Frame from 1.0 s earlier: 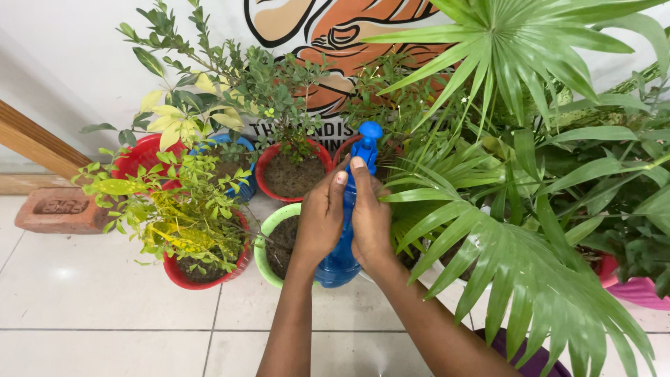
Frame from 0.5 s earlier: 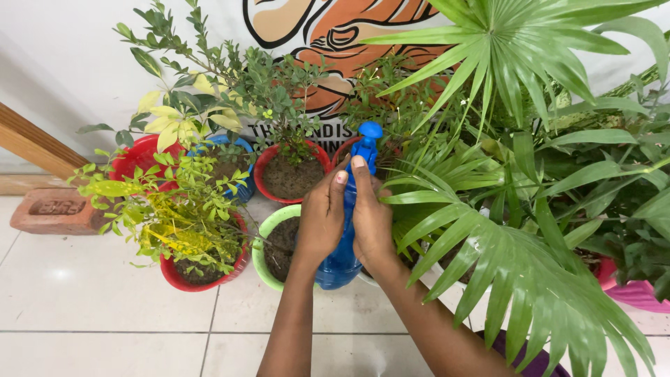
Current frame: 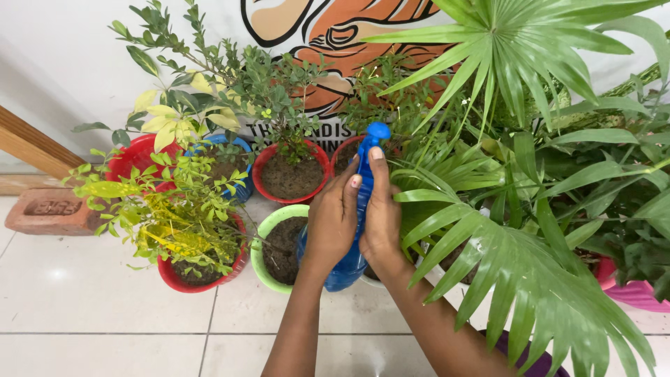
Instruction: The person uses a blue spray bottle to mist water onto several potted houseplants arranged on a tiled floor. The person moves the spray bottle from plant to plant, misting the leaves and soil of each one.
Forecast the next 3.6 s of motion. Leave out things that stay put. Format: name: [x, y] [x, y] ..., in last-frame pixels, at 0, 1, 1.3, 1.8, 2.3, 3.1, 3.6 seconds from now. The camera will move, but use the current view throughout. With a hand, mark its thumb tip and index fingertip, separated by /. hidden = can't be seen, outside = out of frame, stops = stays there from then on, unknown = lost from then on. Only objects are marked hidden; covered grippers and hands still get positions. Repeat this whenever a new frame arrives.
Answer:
blue spray bottle: [356, 215] [353, 216] [355, 216] [369, 220] [379, 208] [383, 202] [375, 219]
left hand: [355, 177]/[358, 157] [350, 173]/[360, 158] [357, 175]/[362, 158] [352, 164]/[348, 160] [422, 128]/[413, 106] [399, 147]/[382, 132] [391, 167]/[379, 166]
right hand: [379, 160]/[358, 169] [368, 173]/[354, 175] [374, 167]/[357, 172] [392, 166]/[373, 185] [389, 176]/[374, 189] [395, 172]/[374, 171] [399, 171]/[383, 167]

